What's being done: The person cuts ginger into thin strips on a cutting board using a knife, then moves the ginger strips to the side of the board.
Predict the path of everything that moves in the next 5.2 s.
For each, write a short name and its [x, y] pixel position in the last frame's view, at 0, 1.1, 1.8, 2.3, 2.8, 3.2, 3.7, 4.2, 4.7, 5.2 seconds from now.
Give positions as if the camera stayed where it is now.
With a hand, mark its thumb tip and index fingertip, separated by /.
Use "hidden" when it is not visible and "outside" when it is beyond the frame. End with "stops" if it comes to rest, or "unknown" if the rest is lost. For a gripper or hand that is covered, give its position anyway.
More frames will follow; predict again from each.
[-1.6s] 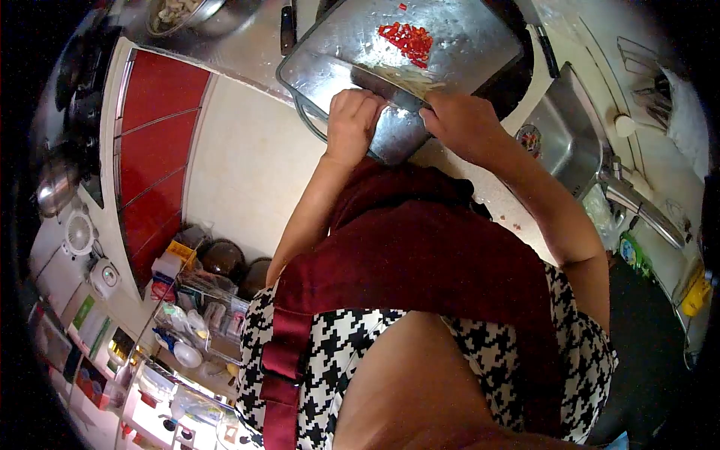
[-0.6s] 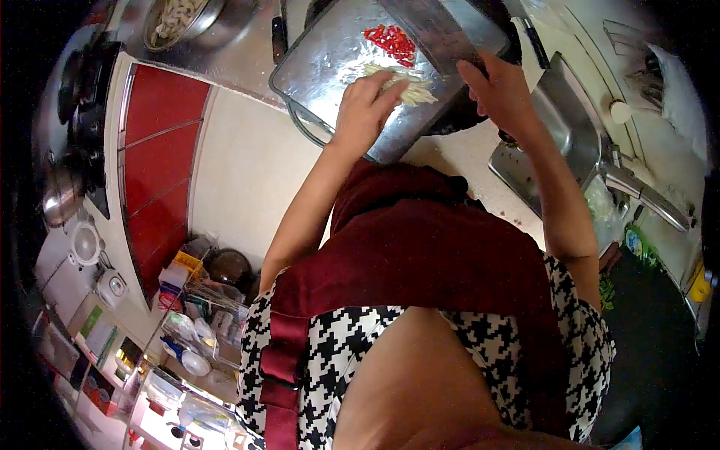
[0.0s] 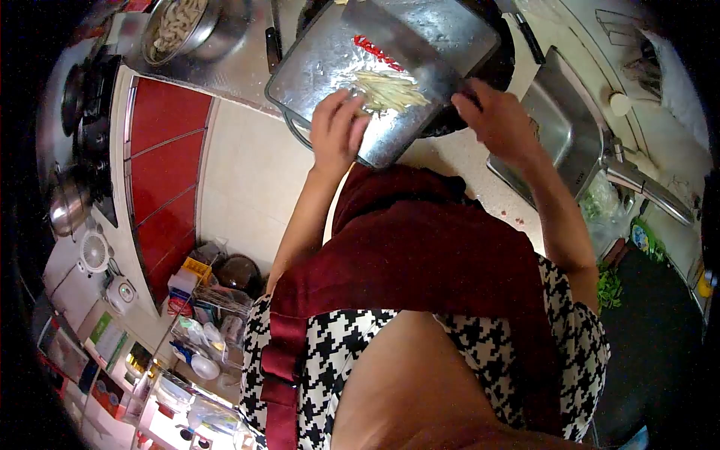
steel cleaver: [414, 49] [387, 121] [378, 120] [369, 115] [365, 113] [349, 103] [331, 103] [362, 71] [376, 100] [355, 99]
pale yellow ginger strips: [388, 90] [388, 86] [388, 86] [388, 86] [388, 86] [388, 86] [388, 86] [375, 99] [386, 89] [387, 89]
left hand: [368, 116]/[362, 100] [361, 124]/[359, 120] [363, 124]/[359, 117] [363, 124]/[357, 118] [363, 122]/[358, 120] [361, 123]/[359, 120] [361, 124]/[360, 119] [364, 123]/[362, 114] [360, 122]/[358, 113] [359, 116]/[355, 112]
right hand: [454, 97]/[464, 94] [437, 152]/[448, 148] [434, 153]/[438, 148] [420, 144]/[426, 142] [409, 140]/[419, 136] [396, 133]/[407, 128] [374, 122]/[387, 120] [408, 99]/[418, 93] [417, 129]/[429, 124] [399, 123]/[408, 121]

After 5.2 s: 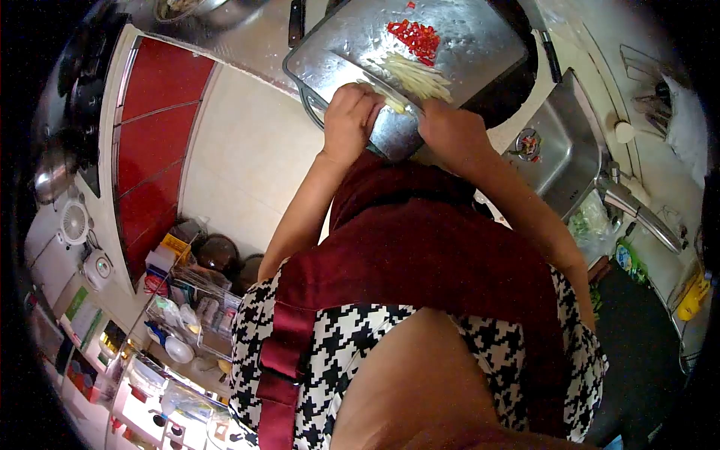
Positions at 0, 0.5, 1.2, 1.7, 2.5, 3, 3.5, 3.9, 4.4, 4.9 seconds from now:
steel cleaver: [380, 85] [387, 90] [373, 81] [412, 45] [416, 88] [399, 76] [397, 59] [408, 91] stops
pale yellow ginger strips: [414, 81] [414, 80] [416, 79] [407, 85] [418, 78] [418, 76] [404, 94] [415, 77] stops
left hand: [381, 104]/[378, 98] [380, 104]/[376, 100] [382, 103]/[380, 100] [389, 107]/[390, 96] [391, 104]/[393, 91] [390, 105]/[394, 93] [386, 101]/[382, 87] [383, 103]/[378, 86] [395, 114]/[392, 106] [395, 107]/[391, 104]
right hand: [422, 117]/[429, 117] [425, 124]/[437, 121] [413, 114]/[425, 112] [442, 79]/[454, 75] [448, 120]/[458, 115] [429, 113]/[440, 108] [441, 95]/[446, 86] [443, 125]/[452, 122] [445, 128]/[455, 125] [441, 123]/[453, 120]

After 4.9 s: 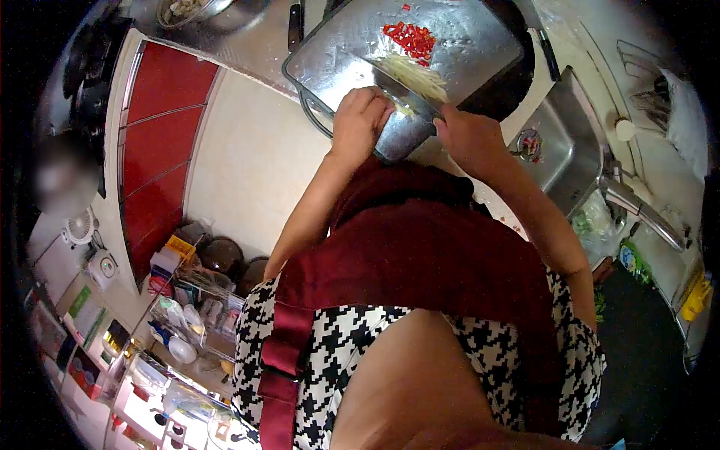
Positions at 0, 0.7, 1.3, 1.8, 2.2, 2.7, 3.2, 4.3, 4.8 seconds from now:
steel cleaver: [398, 91] [392, 88] [439, 41] [461, 61] [458, 82] [453, 81] [404, 100] [398, 104] [400, 66]
left hand: [390, 108]/[386, 105] [390, 110]/[386, 105] [399, 111]/[395, 93] [394, 119]/[399, 94] [401, 103]/[399, 85] [402, 102]/[403, 90] [320, 89]/[314, 84] [367, 101]/[364, 98] [372, 97]/[371, 94]
right hand: [436, 123]/[448, 119] [427, 125]/[440, 124] [462, 77]/[468, 67] [486, 115]/[497, 120] [486, 138]/[497, 138] [481, 137]/[493, 134] [448, 143]/[461, 141] [437, 142]/[446, 139] [441, 112]/[449, 111]

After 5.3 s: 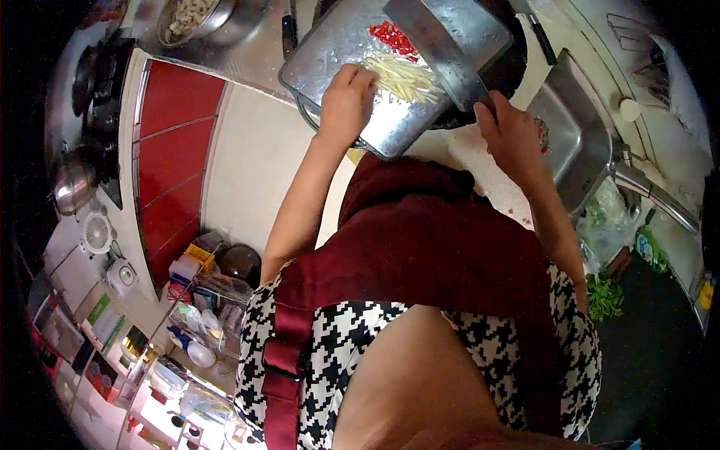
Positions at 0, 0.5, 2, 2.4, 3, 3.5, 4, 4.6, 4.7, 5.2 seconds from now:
steel cleaver: [441, 54] [436, 49] [400, 86] [396, 89] [391, 96] [393, 95] [377, 83] [452, 47] [454, 49] [446, 52]
left hand: [372, 86]/[374, 80] [391, 86]/[390, 79] [364, 97]/[363, 95] [351, 95]/[346, 86] [356, 93]/[355, 90] [356, 93]/[354, 88] [357, 94]/[355, 89] [391, 56]/[387, 52] stops
right hand: [476, 106]/[483, 103] [472, 102]/[482, 101] [439, 119]/[451, 118] [435, 124]/[448, 123] [430, 132]/[441, 129] [430, 130]/[442, 128] [416, 112]/[428, 110] [479, 96]/[486, 105] [478, 98]/[487, 107] [474, 98]/[481, 105]

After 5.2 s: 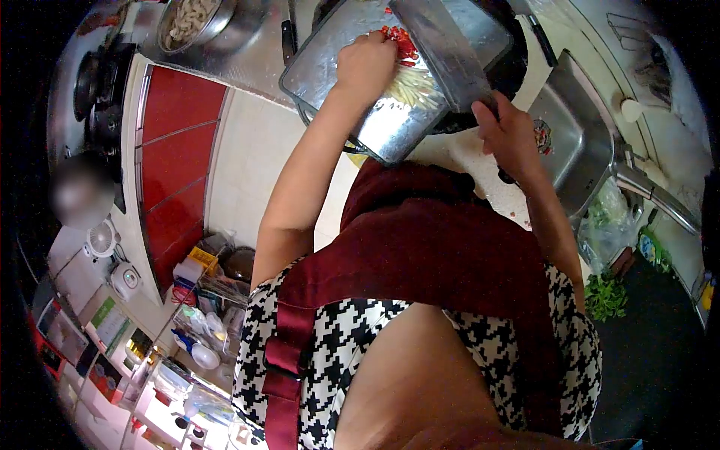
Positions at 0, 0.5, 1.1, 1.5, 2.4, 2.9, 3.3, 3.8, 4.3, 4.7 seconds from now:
steel cleaver: [446, 56] [418, 67] [402, 86] [402, 96] [405, 101] stops
left hand: [387, 61]/[385, 52] [334, 66]/[331, 69] [373, 99]/[356, 84] [369, 102]/[373, 94] stops
right hand: [475, 103]/[481, 110] [452, 116]/[463, 120] [440, 126]/[454, 126] [439, 138]/[450, 136] [442, 142]/[455, 139] [444, 143]/[456, 143] [445, 144]/[455, 144] [446, 141]/[458, 140] stops

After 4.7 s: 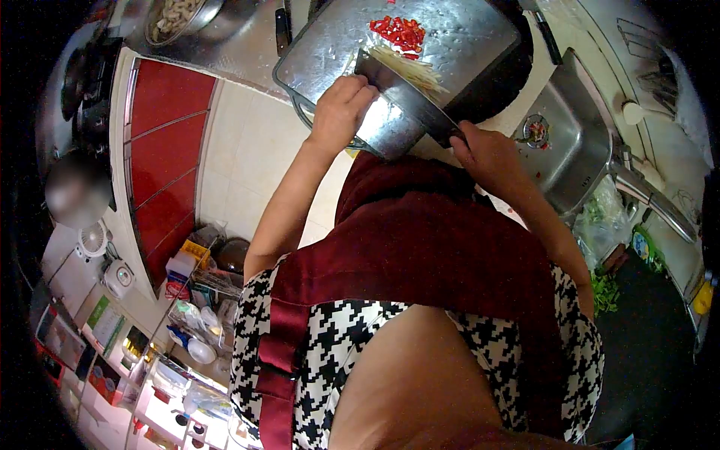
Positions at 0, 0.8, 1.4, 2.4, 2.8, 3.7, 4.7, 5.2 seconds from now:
steel cleaver: [409, 97] [394, 87] [412, 94] [391, 88] [451, 54] [474, 57] [476, 60] [434, 62]
pale yellow ginger strips: [409, 72] [409, 72] [409, 72] [409, 72] [415, 80] [403, 76] [402, 76] [392, 78]
left hand: [368, 101]/[373, 92] [364, 102]/[374, 92] [364, 106]/[375, 96] [365, 106]/[374, 97] [403, 94]/[407, 74] [408, 122]/[403, 82] [417, 91]/[421, 86] [344, 74]/[339, 67]
right hand: [452, 140]/[463, 137] [433, 131]/[445, 129] [449, 135]/[461, 134] [436, 126]/[448, 122] [485, 110]/[491, 115] [497, 114]/[503, 121] [499, 117]/[505, 124] [468, 124]/[476, 121]

